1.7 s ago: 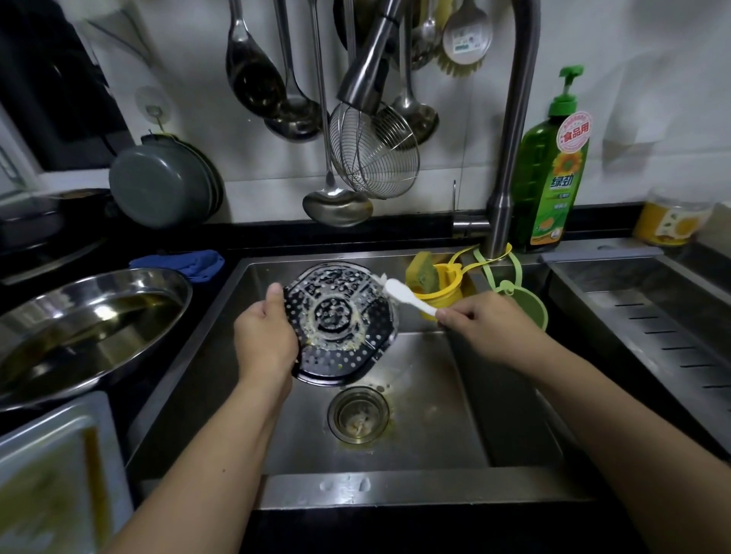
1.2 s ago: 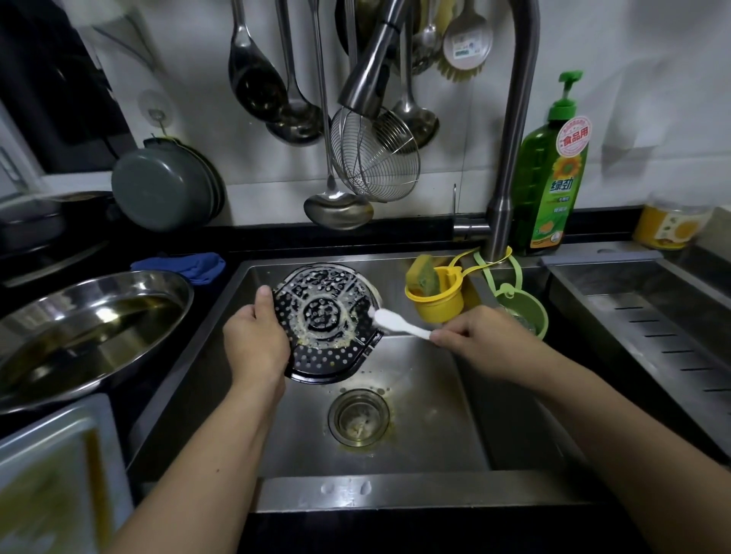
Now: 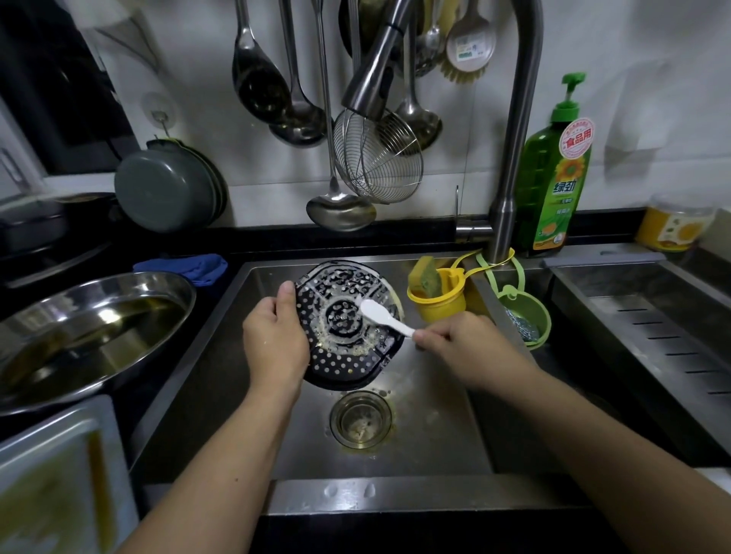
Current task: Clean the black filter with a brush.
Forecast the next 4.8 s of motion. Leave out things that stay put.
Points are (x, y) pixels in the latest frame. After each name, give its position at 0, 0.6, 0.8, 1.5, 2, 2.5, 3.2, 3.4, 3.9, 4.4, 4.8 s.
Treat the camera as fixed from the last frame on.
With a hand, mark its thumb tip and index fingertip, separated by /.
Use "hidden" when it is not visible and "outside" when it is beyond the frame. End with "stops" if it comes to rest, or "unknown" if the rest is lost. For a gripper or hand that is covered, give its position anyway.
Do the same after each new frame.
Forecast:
round black perforated filter: (345, 323) (332, 316) (321, 315) (324, 312) (338, 312) (321, 308) (350, 316) (325, 310) (335, 312) (360, 322) (367, 324)
small white brush: (389, 320) (397, 312) (383, 333) (398, 315) (399, 306) (393, 314) (413, 296) (400, 315) (409, 307) (419, 291) (410, 293)
left hand: (281, 279)/(297, 315) (264, 284)/(286, 316) (253, 291)/(279, 317) (256, 288)/(281, 315) (269, 278)/(287, 313) (253, 285)/(278, 310) (284, 277)/(299, 314) (258, 285)/(282, 314) (270, 280)/(290, 312) (300, 277)/(309, 313) (312, 277)/(315, 315)
right hand: (414, 329)/(422, 352) (420, 322)/(431, 348) (410, 338)/(418, 360) (418, 327)/(434, 357) (418, 321)/(433, 350) (414, 327)/(429, 357) (430, 308)/(437, 339) (423, 325)/(429, 357) (430, 321)/(431, 355) (439, 304)/(435, 337) (426, 310)/(432, 343)

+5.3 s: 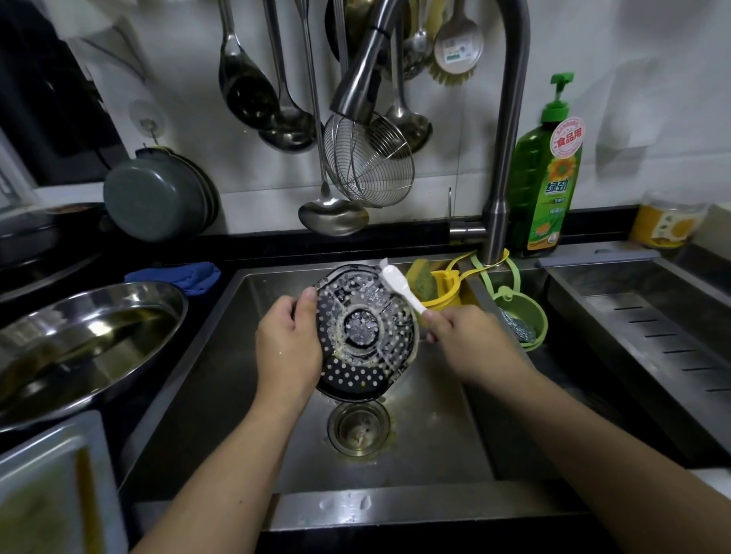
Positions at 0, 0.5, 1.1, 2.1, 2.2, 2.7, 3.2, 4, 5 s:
round black perforated filter: (362, 331) (371, 340) (373, 343) (359, 332) (359, 331) (323, 322) (341, 286) (348, 288) (350, 293)
small white brush: (407, 292) (375, 315) (390, 299) (397, 303) (406, 301) (408, 293) (408, 296) (404, 299) (420, 289)
left hand: (306, 285)/(307, 323) (320, 290)/(324, 325) (331, 294)/(325, 332) (307, 288)/(308, 325) (304, 287)/(307, 323) (272, 322)/(285, 328) (316, 311)/(320, 305) stops
right hand: (423, 309)/(429, 343) (399, 325)/(411, 358) (407, 314)/(419, 352) (416, 317)/(432, 353) (422, 315)/(432, 349) (429, 306)/(439, 341) (428, 307)/(439, 342) (421, 312)/(435, 343) (440, 303)/(454, 337)

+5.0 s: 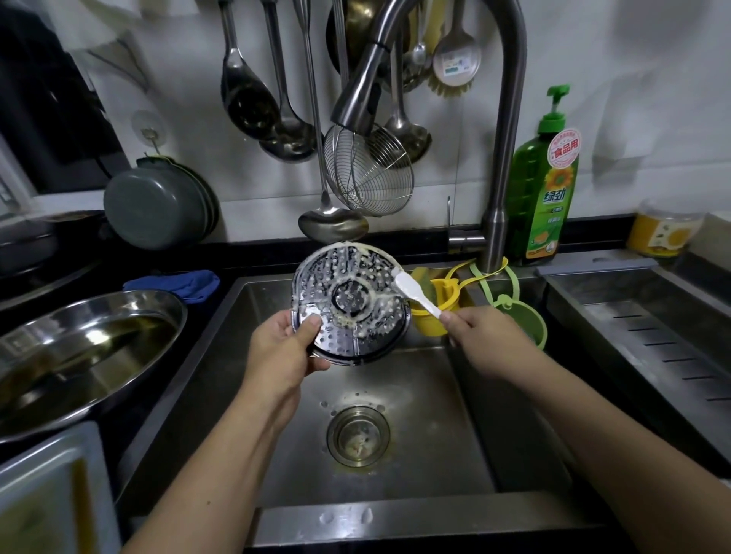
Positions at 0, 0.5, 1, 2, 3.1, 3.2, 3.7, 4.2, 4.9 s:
round black perforated filter: (351, 302) (335, 297) (344, 299) (325, 296) (338, 296) (340, 299) (313, 289) (307, 302) (333, 313)
small white brush: (420, 298) (411, 323) (417, 299) (402, 308) (395, 312) (385, 331) (404, 303) (400, 297) (407, 295)
left hand: (317, 317)/(320, 318) (301, 313)/(306, 314) (309, 313)/(314, 318) (296, 316)/(305, 318) (309, 315)/(316, 318) (310, 317)/(317, 318) (322, 326)/(312, 306) (278, 303)/(310, 298) (318, 316)/(330, 312)
right hand: (440, 312)/(454, 346) (434, 335)/(449, 369) (434, 314)/(446, 349) (419, 325)/(431, 358) (413, 329)/(430, 362) (404, 341)/(423, 375) (423, 318)/(436, 353) (421, 317)/(431, 354) (426, 314)/(433, 351)

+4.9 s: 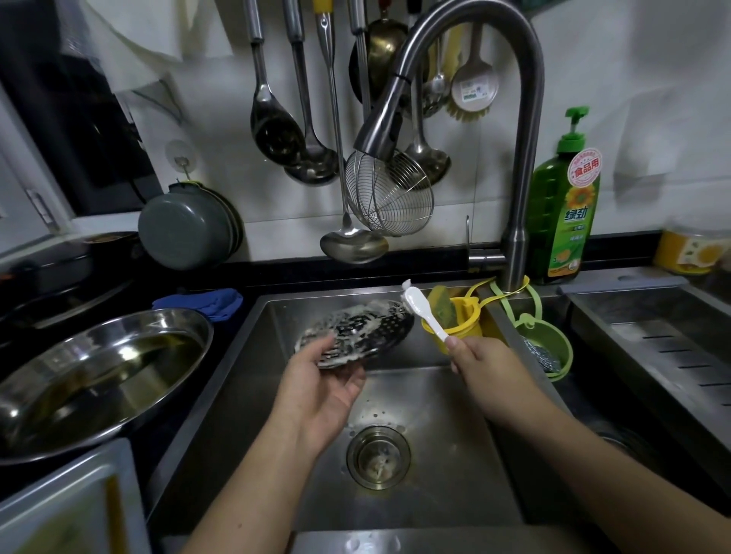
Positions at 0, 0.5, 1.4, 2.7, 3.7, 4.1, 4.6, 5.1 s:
round black perforated filter: (355, 334) (376, 336) (360, 328) (330, 326) (359, 331) (362, 334) (360, 334) (368, 333)
small white brush: (428, 315) (427, 326) (401, 373) (401, 350) (434, 319) (414, 354) (427, 330) (400, 357)
left hand: (341, 336)/(352, 332) (363, 346)/(369, 334) (343, 335)/(353, 323) (318, 335)/(325, 327) (340, 333)/(347, 324) (345, 333)/(349, 323) stops
right hand: (448, 335)/(456, 373) (451, 335)/(472, 375) (424, 376)/(451, 409) (426, 363)/(435, 396) (450, 333)/(465, 369) (434, 362)/(454, 396) (446, 347)/(454, 378) (427, 365)/(448, 400)

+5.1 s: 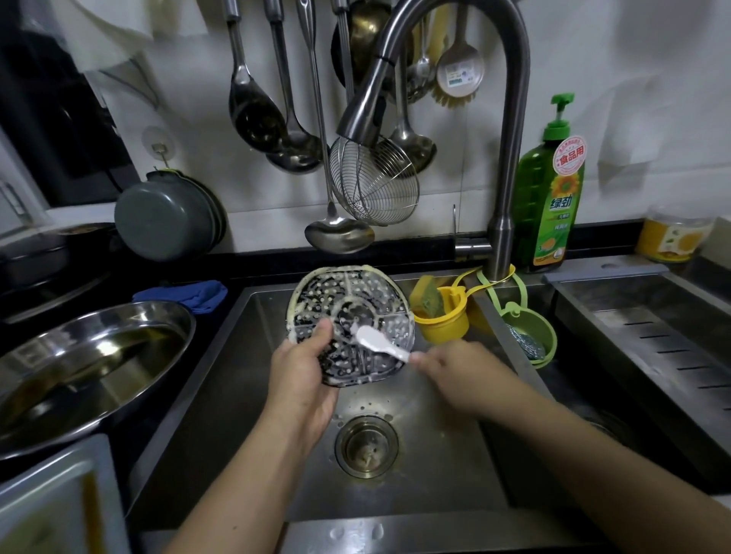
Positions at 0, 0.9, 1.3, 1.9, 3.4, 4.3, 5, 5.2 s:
round black perforated filter: (353, 323) (335, 325) (332, 327) (378, 353) (386, 363) (384, 359) (381, 360) (376, 354)
small white brush: (386, 346) (383, 361) (381, 368) (465, 283) (389, 326) (394, 317) (399, 305) (388, 308)
left hand: (331, 324)/(336, 315) (316, 326)/(325, 319) (316, 329)/(324, 322) (336, 364)/(369, 351) (354, 356)/(371, 355) (350, 352)/(361, 349) (344, 347)/(360, 339) (337, 345)/(352, 336)

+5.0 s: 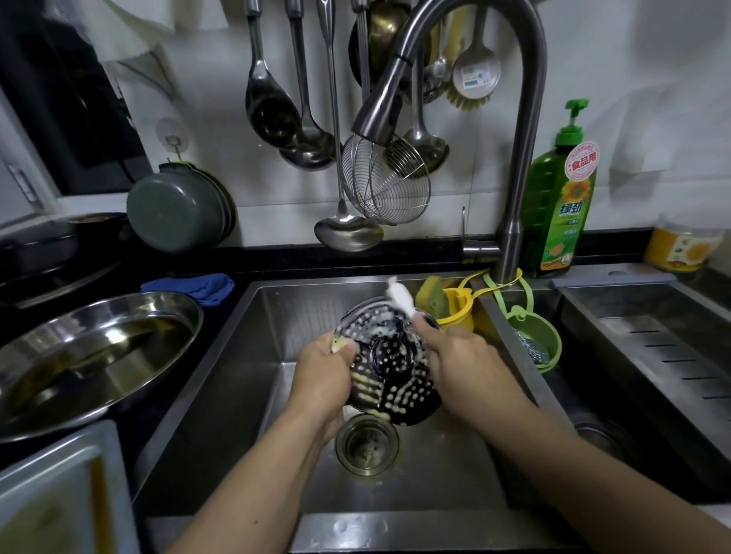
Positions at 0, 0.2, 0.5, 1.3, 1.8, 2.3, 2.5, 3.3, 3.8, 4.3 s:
round black perforated filter: (387, 359) (382, 352) (381, 345) (396, 338) (384, 330) (372, 321) (379, 322) (371, 347) (382, 341) (371, 326)
small white brush: (407, 304) (396, 307) (402, 305) (372, 325) (358, 355) (354, 362) (351, 358) (376, 358) (377, 324) (376, 331)
left hand: (351, 343)/(366, 336) (344, 342)/(359, 333) (340, 341)/(354, 333) (365, 374)/(372, 333) (357, 379)/(364, 322) (339, 335)/(344, 314) (331, 321)/(349, 315) (328, 335)/(343, 324) (330, 331)/(346, 324) (338, 326)/(347, 315)
right hand: (427, 340)/(409, 304) (427, 334)/(408, 301) (430, 331)/(411, 300) (407, 348)/(382, 319) (392, 376)/(364, 353) (388, 379)/(358, 355) (384, 377)/(356, 351) (414, 370)/(385, 347) (407, 346)/(384, 318) (393, 381)/(381, 331)

